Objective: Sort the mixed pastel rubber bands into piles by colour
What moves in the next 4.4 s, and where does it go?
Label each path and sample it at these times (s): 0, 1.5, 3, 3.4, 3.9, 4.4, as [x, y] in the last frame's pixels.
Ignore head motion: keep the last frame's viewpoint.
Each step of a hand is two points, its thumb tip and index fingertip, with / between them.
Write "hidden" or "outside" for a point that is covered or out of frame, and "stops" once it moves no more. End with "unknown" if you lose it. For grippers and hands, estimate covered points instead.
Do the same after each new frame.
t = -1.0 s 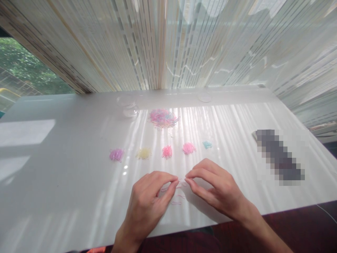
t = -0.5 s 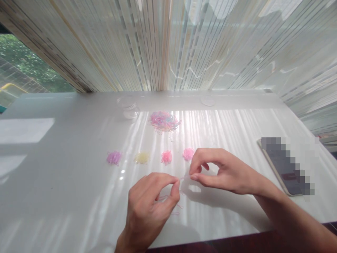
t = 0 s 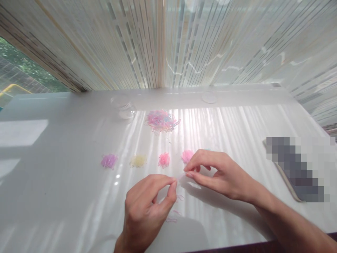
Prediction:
coral pink rubber band: hidden [169, 202] [180, 175] stops
left hand: [170, 183]/[174, 185] [152, 201]/[157, 193] [173, 179]/[176, 180] stops
right hand: [189, 174]/[189, 176] [203, 154]/[198, 156] [196, 171]/[192, 157] [192, 179]/[188, 180] [192, 176]/[187, 178] [193, 175]/[186, 178]

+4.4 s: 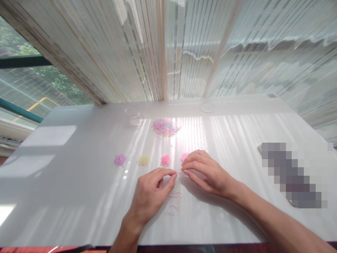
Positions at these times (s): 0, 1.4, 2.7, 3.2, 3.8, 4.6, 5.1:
coral pink rubber band: [179, 172] [164, 163] [126, 164] [166, 163] [183, 166] [187, 162] [185, 164]
left hand: [173, 176]/[176, 177] [160, 166]/[162, 168] [123, 167]/[123, 168] [160, 166]/[163, 169] [175, 167]/[178, 170] [183, 163]/[185, 167] [181, 166]/[182, 168]
right hand: [188, 171]/[182, 173] [189, 171]/[182, 171] [190, 167]/[184, 167] [191, 166]/[185, 165] [199, 154]/[191, 153] [203, 154]/[194, 154] [201, 153]/[194, 154]

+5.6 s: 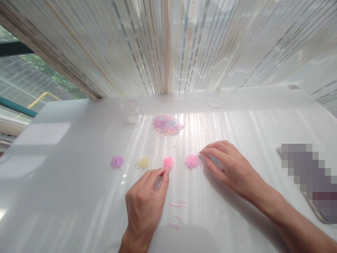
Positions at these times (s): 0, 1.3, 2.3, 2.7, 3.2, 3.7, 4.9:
pink rubber band: [182, 202] [182, 202] [194, 170] [195, 167] [184, 183] [184, 183] hidden
left hand: [163, 171]/[166, 173] [167, 205]/[172, 205] [167, 190]/[171, 188] [169, 188]/[172, 182] [176, 185]/[178, 182] [178, 189]/[180, 186] [169, 203]/[174, 198]
right hand: [206, 157]/[201, 158] [186, 207]/[185, 205] [203, 168]/[199, 172] [202, 165]/[199, 169] [195, 182]/[191, 185] [195, 183]/[191, 186] [194, 192]/[190, 197]

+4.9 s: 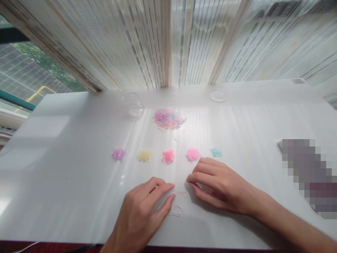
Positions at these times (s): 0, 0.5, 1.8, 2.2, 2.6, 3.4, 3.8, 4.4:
pink rubber band: [181, 193] [185, 187] [200, 157] hidden hidden hidden hidden hidden
left hand: [169, 193]/[175, 189] [176, 186]/[181, 189] [175, 184]/[178, 184] [175, 185]/[179, 187] [176, 185]/[180, 187] [176, 185]/[180, 187] [175, 190]/[179, 193] [166, 210]/[171, 218]
right hand: [194, 183]/[190, 188] [190, 191]/[187, 186] [204, 157]/[203, 160] [204, 159]/[201, 156] [192, 168]/[185, 153] [215, 153]/[209, 145] [216, 157]/[212, 157] [185, 204]/[185, 198]

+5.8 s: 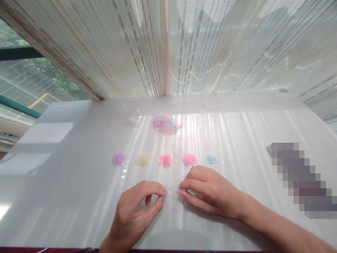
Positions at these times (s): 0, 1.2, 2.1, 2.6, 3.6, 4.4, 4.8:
purple rubber band: [169, 190] [144, 171] hidden hidden hidden hidden hidden
coral pink rubber band: [175, 209] [175, 209] [175, 209] [177, 210] [179, 190] [179, 193] [179, 193]
left hand: [159, 192]/[162, 195] [134, 175]/[134, 175] [130, 180]/[128, 176] [169, 205]/[172, 212] [176, 192]/[179, 192] [171, 192]/[174, 196] [171, 193]/[172, 196]
right hand: [183, 192]/[181, 192] [185, 191]/[183, 196] [184, 190]/[183, 195] [183, 192]/[183, 196] [183, 192]/[181, 194] [187, 190]/[187, 196] [188, 191]/[188, 198]

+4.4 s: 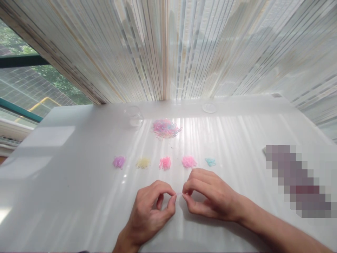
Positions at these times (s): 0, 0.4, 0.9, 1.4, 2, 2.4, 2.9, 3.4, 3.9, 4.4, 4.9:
coral pink rubber band: [179, 195] [179, 195] [178, 191] [177, 190] [161, 166] [162, 164] hidden hidden hidden hidden hidden
left hand: [171, 194]/[174, 198] [171, 195]/[172, 198] [171, 192]/[173, 196] [170, 193]/[172, 196] [157, 171]/[157, 173] [156, 168]/[156, 168] [159, 166]/[158, 169] [154, 171]/[154, 165] [153, 169]/[155, 159] [137, 161]/[142, 153] [77, 95]/[88, 94]
right hand: [187, 192]/[187, 198] [187, 193]/[187, 200] [187, 190]/[186, 194] [186, 190]/[186, 195] [188, 182]/[185, 185] [189, 184]/[185, 189] [188, 185]/[186, 190] [204, 153]/[197, 154] [206, 139]/[199, 144] [212, 130]/[206, 134] [203, 133]/[205, 126]

